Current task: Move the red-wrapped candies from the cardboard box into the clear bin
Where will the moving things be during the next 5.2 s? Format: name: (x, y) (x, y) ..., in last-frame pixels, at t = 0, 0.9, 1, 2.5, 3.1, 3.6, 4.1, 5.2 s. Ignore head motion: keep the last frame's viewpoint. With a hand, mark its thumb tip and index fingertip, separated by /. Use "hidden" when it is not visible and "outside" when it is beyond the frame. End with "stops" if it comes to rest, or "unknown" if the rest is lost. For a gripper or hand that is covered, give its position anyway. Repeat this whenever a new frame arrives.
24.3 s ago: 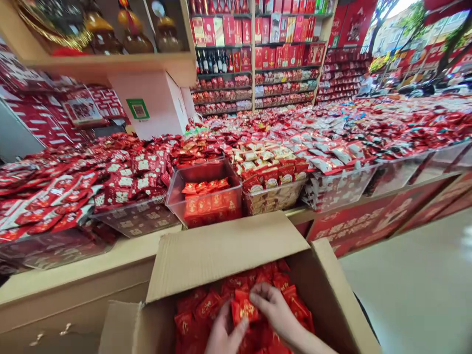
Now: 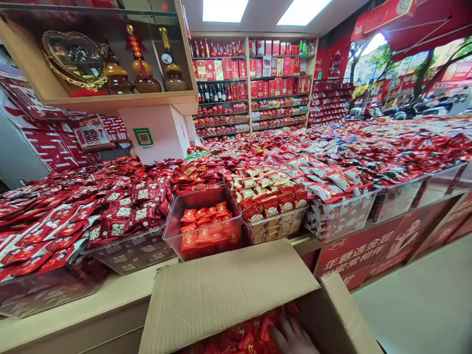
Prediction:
red-wrapped candy: hidden outside outside outside (184, 302) (198, 236) (185, 224) (184, 224)
left hand: (229, 327)/(232, 308) outside outside unknown

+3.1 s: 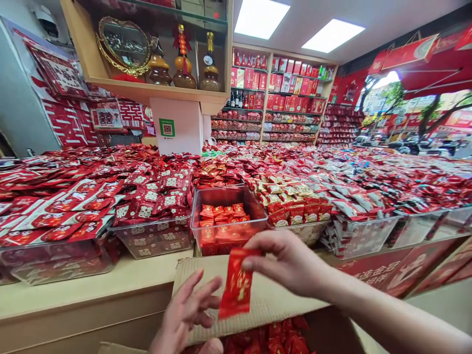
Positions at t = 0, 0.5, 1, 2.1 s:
red-wrapped candy: (238, 283) (242, 225) (212, 214) (213, 214)
right hand: (244, 262)/(241, 265) (248, 220)/(244, 218) (216, 215)/(214, 212) (217, 223)/(222, 220)

